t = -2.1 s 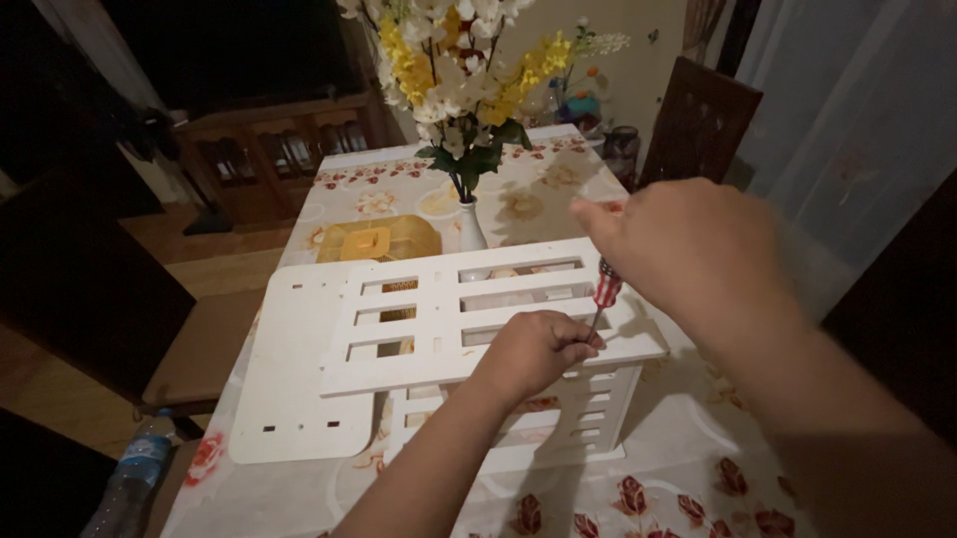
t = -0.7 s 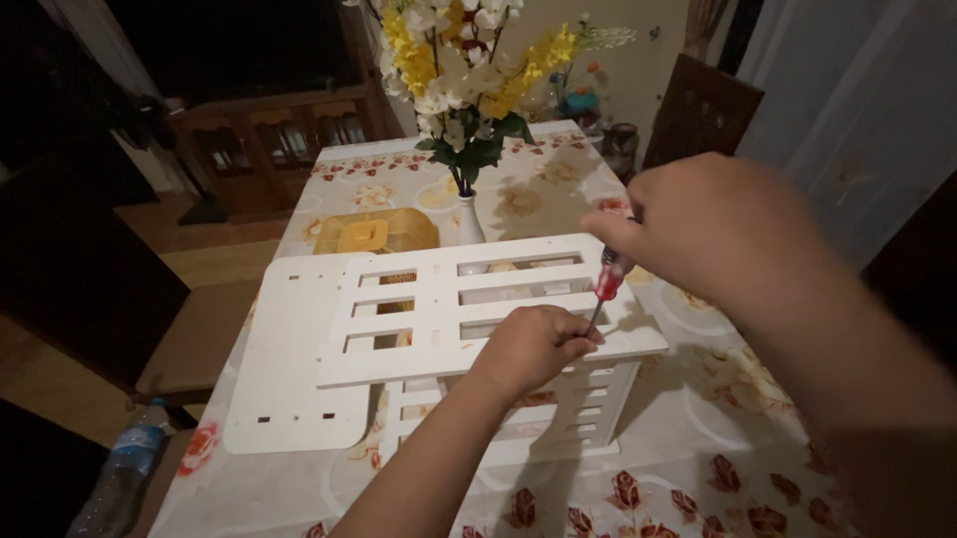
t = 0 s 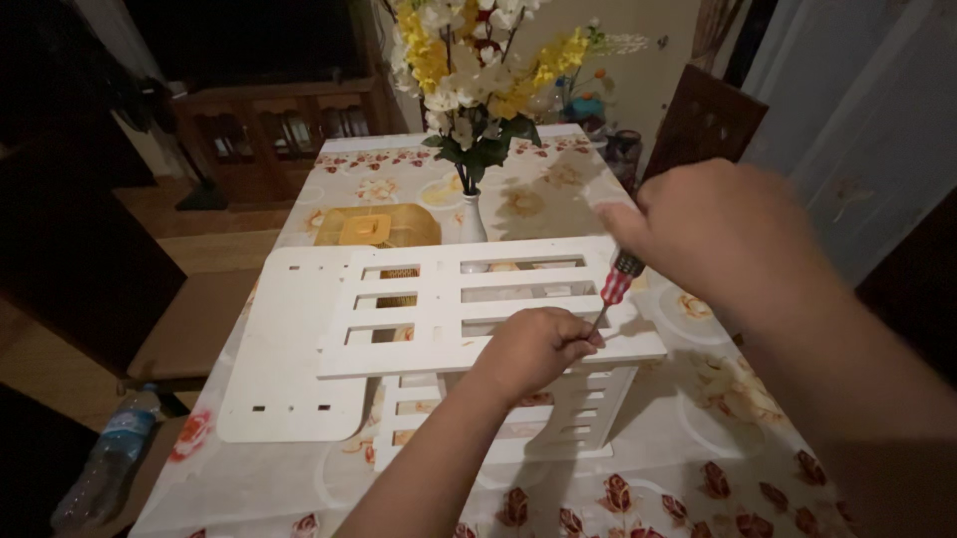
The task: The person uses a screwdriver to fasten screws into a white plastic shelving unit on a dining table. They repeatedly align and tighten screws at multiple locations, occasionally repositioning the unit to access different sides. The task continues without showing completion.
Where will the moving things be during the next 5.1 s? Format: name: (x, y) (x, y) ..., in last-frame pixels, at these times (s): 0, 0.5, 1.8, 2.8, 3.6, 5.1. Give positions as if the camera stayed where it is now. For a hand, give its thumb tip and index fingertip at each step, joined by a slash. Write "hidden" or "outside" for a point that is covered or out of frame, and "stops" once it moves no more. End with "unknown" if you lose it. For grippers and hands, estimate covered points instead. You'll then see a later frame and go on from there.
left hand: (590, 349)/(594, 343) (590, 354)/(594, 344) (587, 345)/(592, 339) (587, 348)/(589, 335) (590, 351)/(592, 342) (578, 348)/(577, 333)
right hand: (620, 216)/(680, 242) (636, 272)/(623, 245) (629, 253)/(611, 213) (595, 208)/(668, 240) (607, 223)/(682, 260) (601, 240)/(647, 231)

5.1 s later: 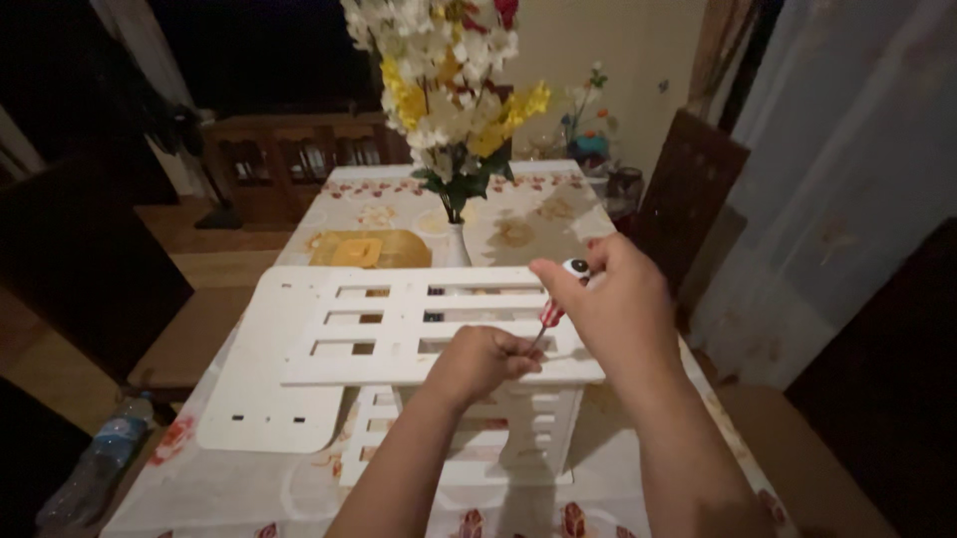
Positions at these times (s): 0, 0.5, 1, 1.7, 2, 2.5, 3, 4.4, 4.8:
screwdriver with stars-and-stripes handle: (553, 311) (530, 307) (526, 298) (527, 295) (522, 309) (535, 310) (534, 311) (525, 299) (535, 307)
right hand: (539, 266)/(584, 259) (534, 302)/(531, 267) (519, 314)/(507, 261) (511, 293)/(528, 234) (517, 297)/(519, 262) (523, 292)/(528, 236) (502, 273)/(549, 276) (513, 290)/(529, 263) (519, 284)/(551, 229)

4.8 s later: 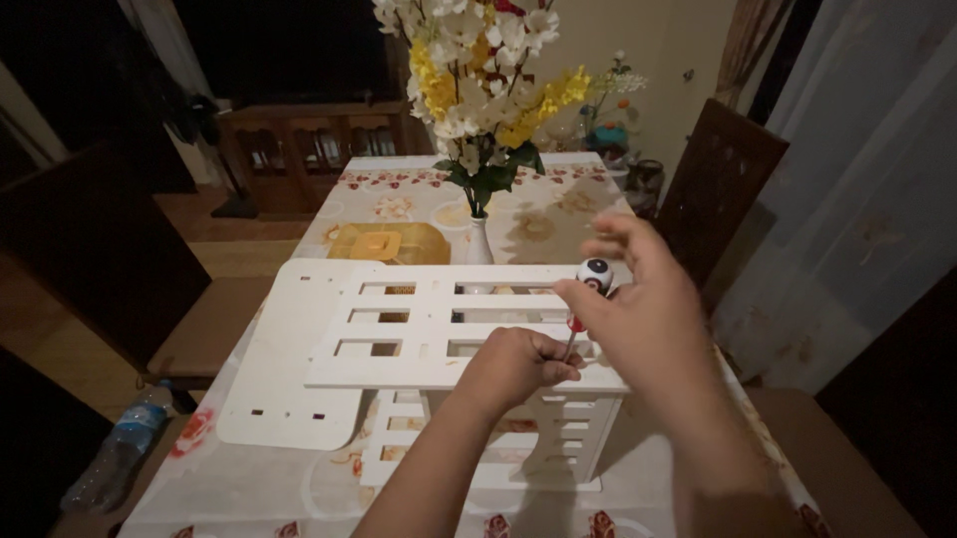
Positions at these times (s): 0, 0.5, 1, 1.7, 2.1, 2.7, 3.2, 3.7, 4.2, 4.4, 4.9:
screwdriver with stars-and-stripes handle: (582, 312) (578, 318) (580, 314) (577, 316) (573, 321) (575, 315) (581, 314) (626, 332) (699, 464) (712, 524) outside
left hand: (572, 377)/(574, 363) (572, 375)/(574, 362) (574, 379)/(574, 360) (574, 380)/(574, 362) (572, 377)/(570, 361) (573, 376)/(573, 360) (576, 378)/(575, 360) (576, 378)/(580, 360) (548, 421)/(541, 380) outside outside
right hand: (566, 288)/(601, 229) (555, 287)/(592, 267) (593, 307)/(591, 259) (587, 296)/(573, 253) (539, 279)/(595, 276) (557, 284)/(577, 261) (582, 313)/(574, 254) (631, 289)/(688, 330) (717, 516)/(698, 483) outside outside

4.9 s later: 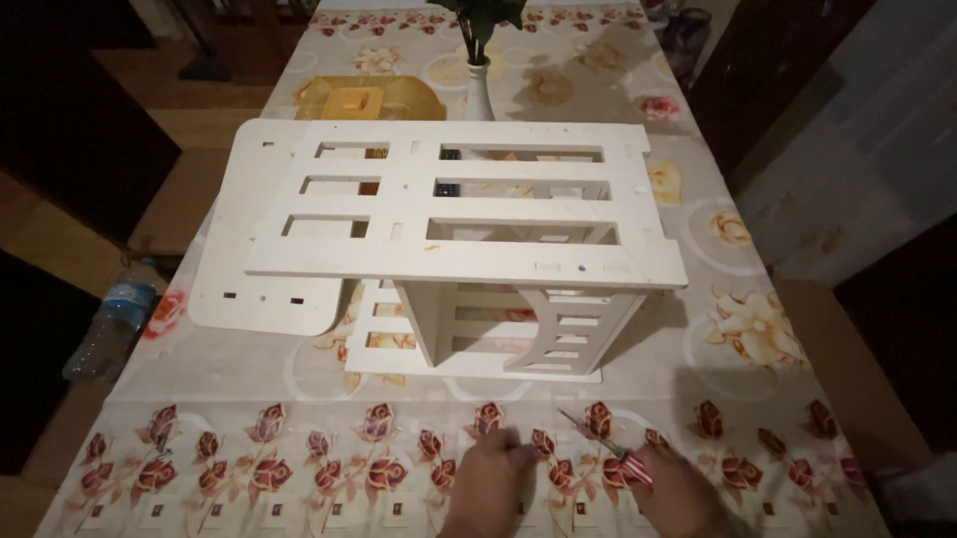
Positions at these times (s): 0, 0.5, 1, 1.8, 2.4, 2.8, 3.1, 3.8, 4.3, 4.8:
screwdriver with stars-and-stripes handle: (631, 463) (664, 456) (876, 243) (827, 143) (779, 131) (761, 113) (759, 110) (744, 116) (740, 111) (706, 97)
left hand: (526, 467)/(531, 457) (513, 415)/(516, 402) (628, 210)/(640, 199) (625, 184)/(654, 155) (628, 202)/(652, 167) (637, 198)/(640, 167) (637, 199)/(638, 197) (631, 199)/(639, 199) (634, 198)/(638, 199) (638, 192)/(642, 191)
right hand: (637, 479)/(634, 461) (683, 414)/(682, 389) (941, 234)/outside (891, 121)/(933, 76) (828, 93)/(854, 48) (804, 71)/(834, 20) (800, 69)/(828, 19) (782, 85)/(804, 32) (766, 77)/(781, 23) (702, 60)/(724, 25)

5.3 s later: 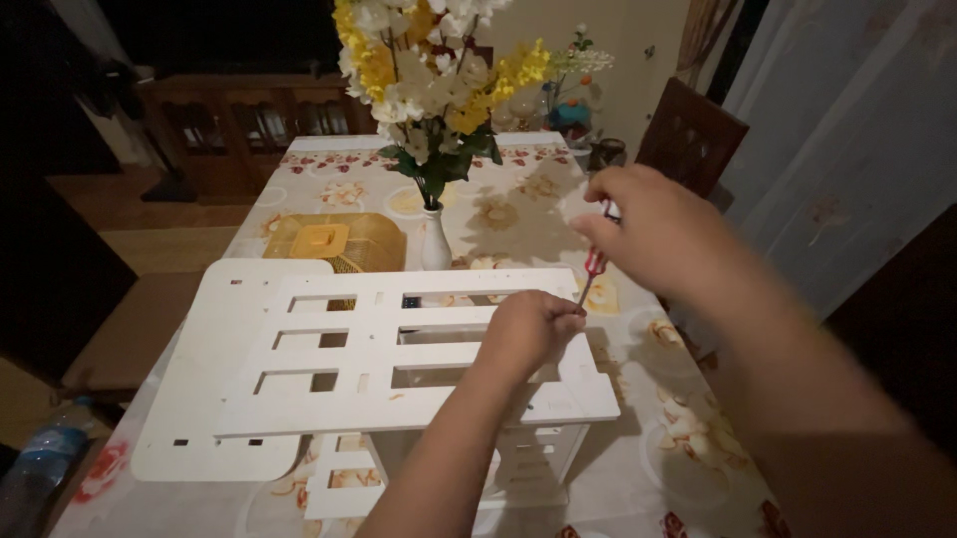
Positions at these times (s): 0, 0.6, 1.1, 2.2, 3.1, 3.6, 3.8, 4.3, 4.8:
right hand: (575, 227)/(594, 203) (586, 203)/(630, 203) (612, 222)/(626, 198) (597, 224)/(659, 235) (597, 228)/(605, 203) (595, 192)/(642, 206) (592, 215)/(642, 217) (575, 192)/(642, 218) (605, 230)/(605, 211)

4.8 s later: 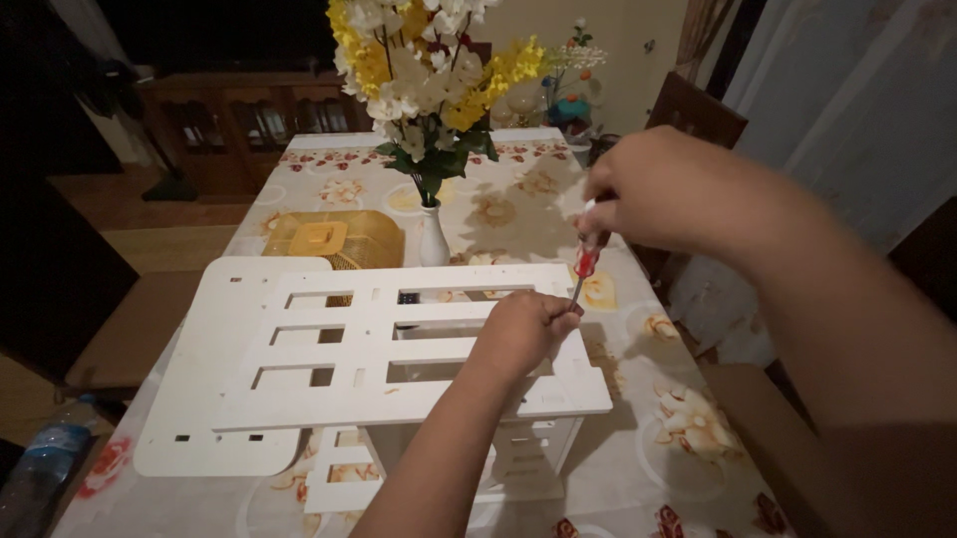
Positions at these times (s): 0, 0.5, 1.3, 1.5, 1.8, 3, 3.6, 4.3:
right hand: (597, 224)/(597, 205) (575, 220)/(597, 196) (567, 234)/(558, 189) (584, 226)/(593, 207) (561, 191)/(636, 223) (582, 232)/(599, 214) (616, 239)/(590, 213) (606, 262)/(595, 229)

